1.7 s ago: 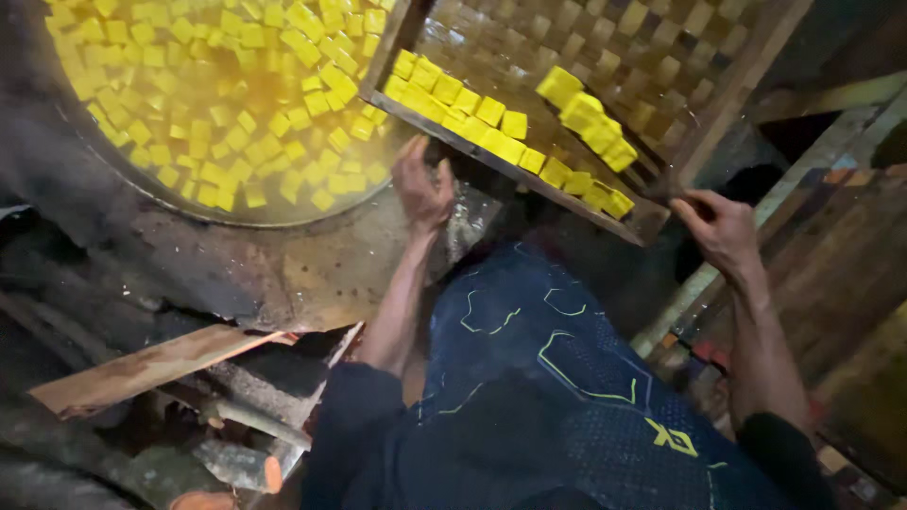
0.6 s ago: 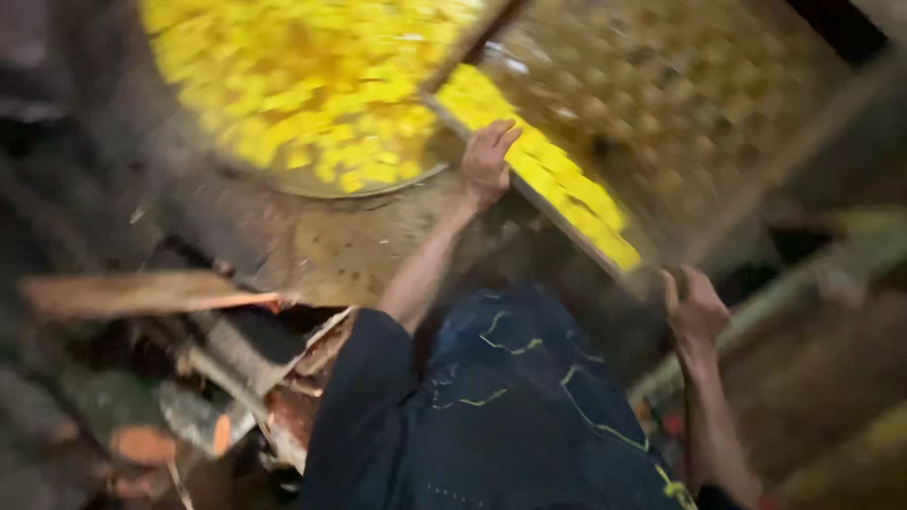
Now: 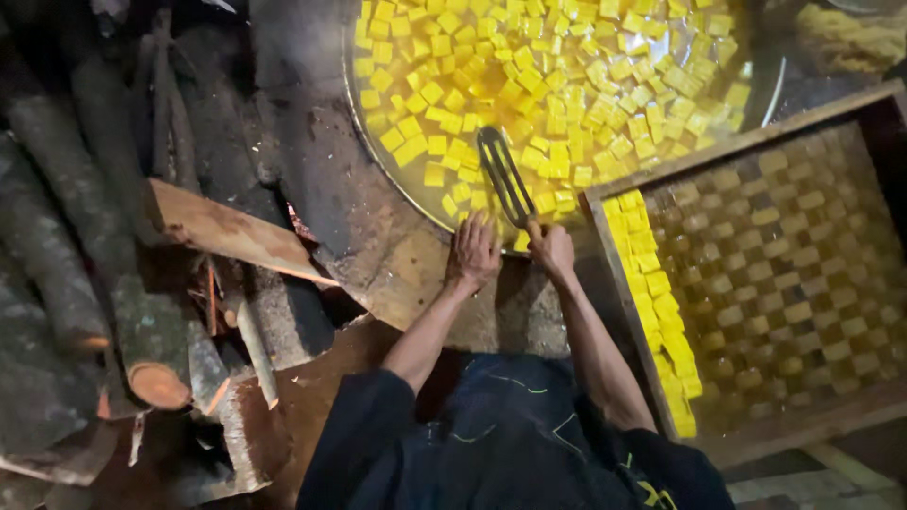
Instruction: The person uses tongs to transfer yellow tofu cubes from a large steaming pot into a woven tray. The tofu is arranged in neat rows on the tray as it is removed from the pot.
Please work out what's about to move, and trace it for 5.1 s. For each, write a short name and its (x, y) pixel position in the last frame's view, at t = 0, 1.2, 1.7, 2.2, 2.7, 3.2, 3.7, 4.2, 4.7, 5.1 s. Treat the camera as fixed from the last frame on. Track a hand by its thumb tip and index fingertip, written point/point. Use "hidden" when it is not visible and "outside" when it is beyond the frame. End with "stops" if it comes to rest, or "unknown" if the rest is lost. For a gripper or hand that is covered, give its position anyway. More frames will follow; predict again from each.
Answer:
dark slotted spatula: (507, 181) (487, 129) (629, 235) (773, 502) (809, 498) (746, 372) (520, 217) (515, 205) (491, 183) (467, 193)
pair of yellow tofu cubes: hidden (462, 71) (612, 166) (760, 434) (708, 445) (696, 422) (696, 422) (696, 422) hidden hidden
bunch of yellow tofu cubes: hidden hidden hidden hidden hidden hidden hidden (479, 169) (440, 156) (434, 169)
left hand: (498, 239)/(489, 216) (500, 244)/(490, 222) (507, 250)/(499, 231) (653, 346)/(663, 325) (698, 430)/(732, 430) (637, 367)/(645, 355) (485, 259)/(462, 228) stops
right hand: (530, 218)/(533, 235) (505, 164)/(506, 178) (659, 305)/(659, 298) outside outside (717, 449)/(713, 447) (543, 248)/(555, 257) (547, 243)/(560, 247) (522, 207)/(533, 206) (489, 208)/(500, 219)

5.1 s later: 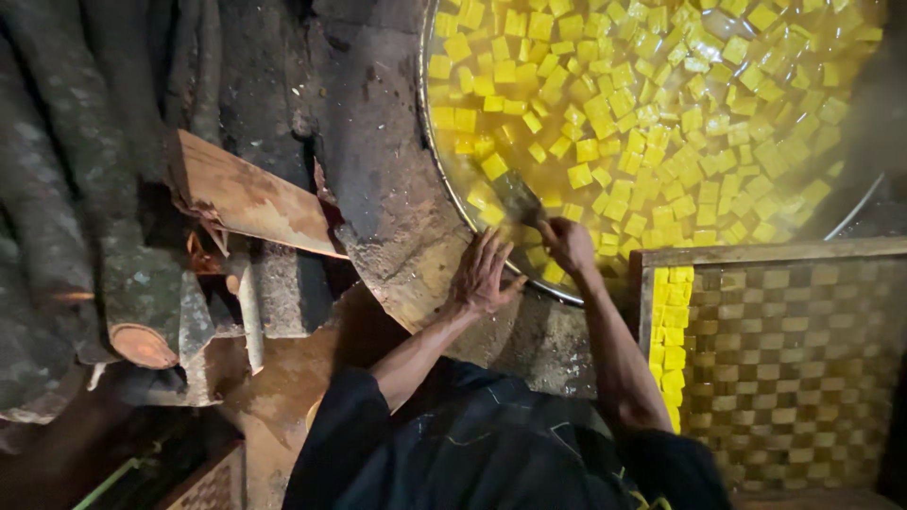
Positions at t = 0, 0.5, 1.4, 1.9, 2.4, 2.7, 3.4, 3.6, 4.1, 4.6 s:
dark slotted spatula: (519, 200) (509, 165) (568, 233) (543, 171) (717, 340) (718, 386) (706, 412) (719, 424) (694, 284) (540, 217)
bunch of yellow tofu cubes: (492, 163) (484, 133) (555, 205) (537, 125) (731, 293) (733, 341) (705, 339) (698, 336) (699, 306) (699, 306)
left hand: (523, 282)/(507, 242) (520, 282)/(507, 243) (521, 281)/(507, 248) (520, 285)/(508, 249) (540, 277)/(539, 247) (649, 283)/(664, 257) (718, 307)/(751, 308) (700, 302)/(714, 303) (520, 246)/(526, 218) (498, 249)/(489, 219)
right hand: (539, 224)/(544, 237) (529, 198)/(540, 203) (580, 266)/(590, 272) (564, 220)/(559, 226) (714, 408)/(713, 401) (713, 443)/(715, 440) (673, 470)/(685, 481) (679, 482)/(691, 492) (661, 378)/(663, 368) (554, 259)/(565, 266)

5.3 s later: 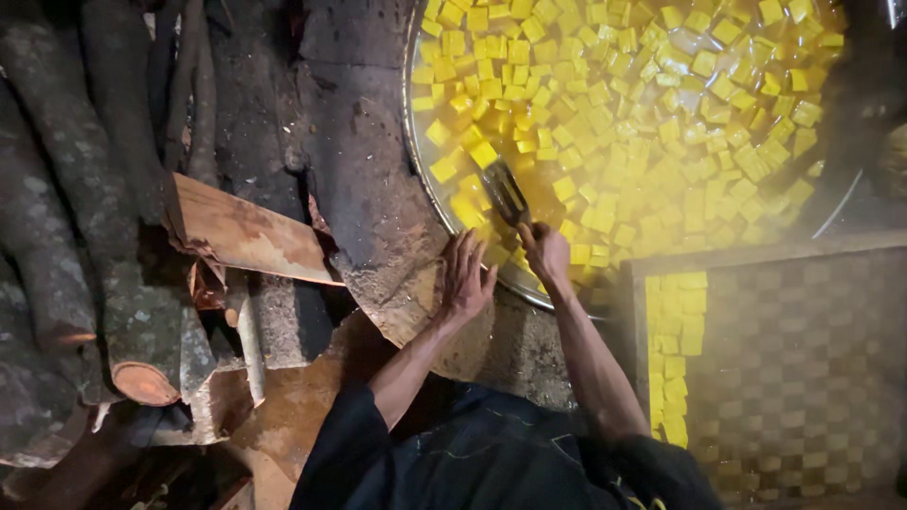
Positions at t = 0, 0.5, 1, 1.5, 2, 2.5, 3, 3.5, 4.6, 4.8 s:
dark slotted spatula: (500, 186) (521, 210) (525, 200) (620, 209) (733, 446) (736, 443) (755, 465) (657, 310) (532, 192) (522, 175)
bunch of yellow tofu cubes: (482, 152) (511, 181) (522, 166) (624, 150) (745, 401) (703, 384) (692, 350) (698, 377) stops
left hand: (494, 268)/(483, 239) (492, 269)/(479, 241) (494, 273)/(481, 244) (509, 277)/(501, 248) (672, 354)/(693, 334) (686, 351)/(720, 347) (701, 392)/(711, 373) (546, 276)/(539, 250) (518, 287)/(499, 251) (517, 289)/(498, 253)
right hand: (520, 228)/(529, 239) (551, 269)/(552, 270) (541, 245)/(540, 254) (634, 294)/(627, 292) (730, 508)/(732, 505) (708, 509)/outside outside (647, 398)/(649, 389) (553, 232)/(563, 239) (546, 206)/(556, 214)

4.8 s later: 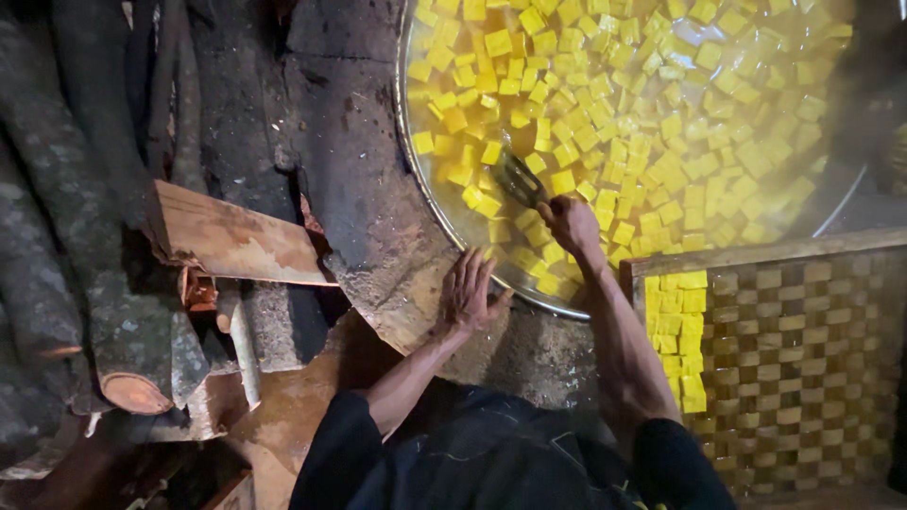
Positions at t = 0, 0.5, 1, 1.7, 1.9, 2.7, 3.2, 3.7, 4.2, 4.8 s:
dark slotted spatula: (514, 174) (496, 178) (501, 205) (548, 229) (549, 223) (553, 169) (674, 294) outside outside (645, 308)
bunch of yellow tofu cubes: hidden hidden (475, 160) (540, 211) (538, 186) (545, 121) (671, 231) (718, 461) (691, 448) (685, 454)
left hand: (509, 293)/(490, 256) (510, 291)/(490, 254) (507, 290)/(488, 256) (509, 293)/(491, 261) (509, 292)/(492, 260) (510, 298)/(492, 269) (506, 296)/(491, 268) (642, 380)/(658, 362) (691, 424)/(718, 422) (529, 292)/(531, 268)
right hand: (539, 207)/(550, 215) (515, 209)/(525, 213) (534, 258)/(531, 259) (556, 265)/(563, 275) (560, 266)/(564, 273) (558, 224)/(557, 227) (682, 373)/(679, 366) outside outside (638, 405)/(636, 398)

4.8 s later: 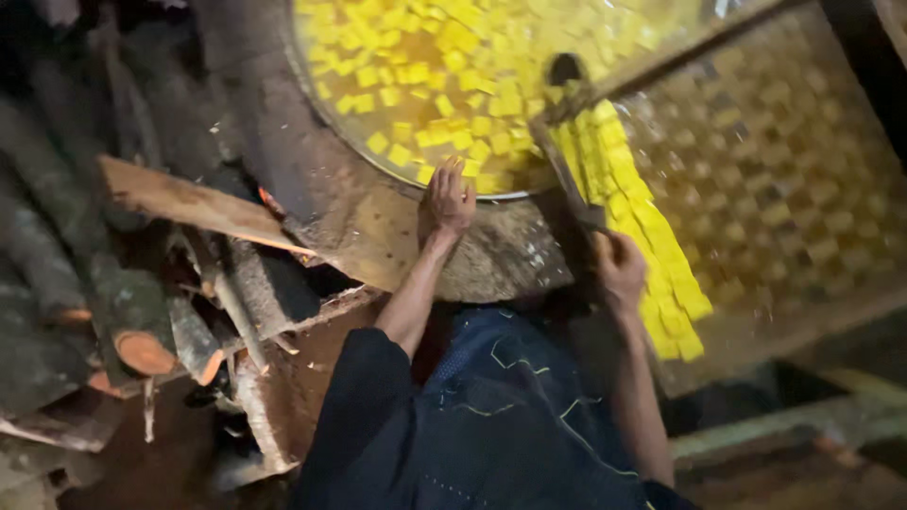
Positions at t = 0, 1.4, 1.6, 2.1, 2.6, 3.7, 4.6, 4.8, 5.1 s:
dark slotted spatula: (570, 144) (755, 361) (767, 390) (812, 396) (657, 200) (449, 150) (465, 156) (442, 154) (430, 133)
yellow tofu cube: hidden (739, 298) (716, 331) (712, 322) (708, 313) (708, 313) (708, 313) (708, 313) hidden
left hand: (471, 184)/(461, 159) (637, 243)/(639, 213) (700, 303)/(716, 275) (723, 331)/(740, 315) (538, 214)/(531, 198) (441, 194)/(418, 172) stops
right hand: (600, 238)/(600, 236) (754, 440)/(775, 442) (763, 477)/(785, 468) (756, 470)/(774, 469) (660, 284)/(649, 298) (480, 166)/(497, 174) (496, 181)/(511, 181) (476, 174)/(486, 188) (448, 150)/(464, 160)

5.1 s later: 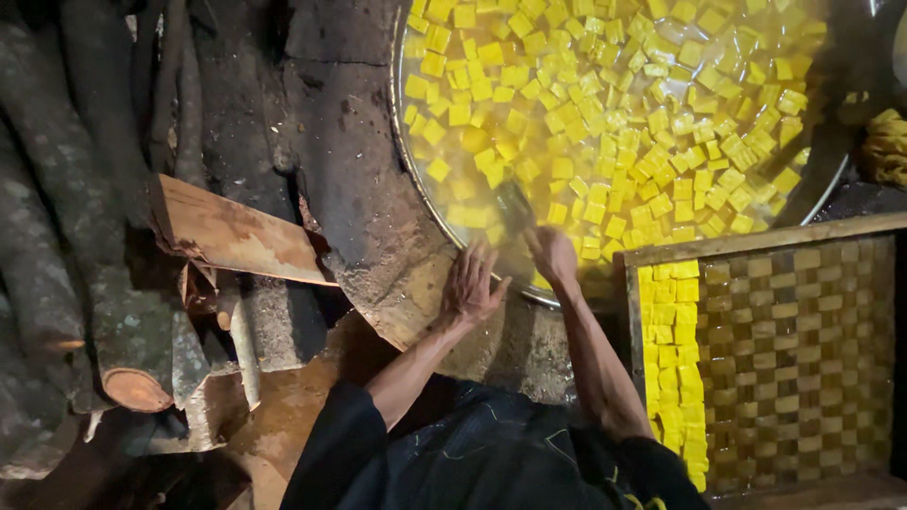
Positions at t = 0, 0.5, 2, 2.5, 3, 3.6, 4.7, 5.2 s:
dark slotted spatula: (513, 205) (523, 215) (698, 302) (741, 365) (722, 441) (780, 375) (524, 198) (523, 222)
bunch of yellow tofu cubes: hidden (518, 195) (701, 271) (710, 322) (712, 331) (710, 297) stops
bunch of yellow tofu cubes: hidden hidden hidden hidden hidden hidden (493, 182) (513, 199)
left hand: (508, 279)/(494, 247) (507, 281)/(493, 249) (513, 286)/(505, 260) (662, 287)/(675, 267) (713, 299)/(745, 302) (570, 260)/(580, 243) (492, 267)/(475, 236) (489, 269)/(474, 237)
right hand: (526, 232)/(534, 243) (555, 275)/(558, 276) (704, 381)/(703, 376) (720, 432)/(732, 440) (702, 504)/outside (748, 449)/(759, 447) (550, 232)/(557, 236) (556, 277)/(562, 270)

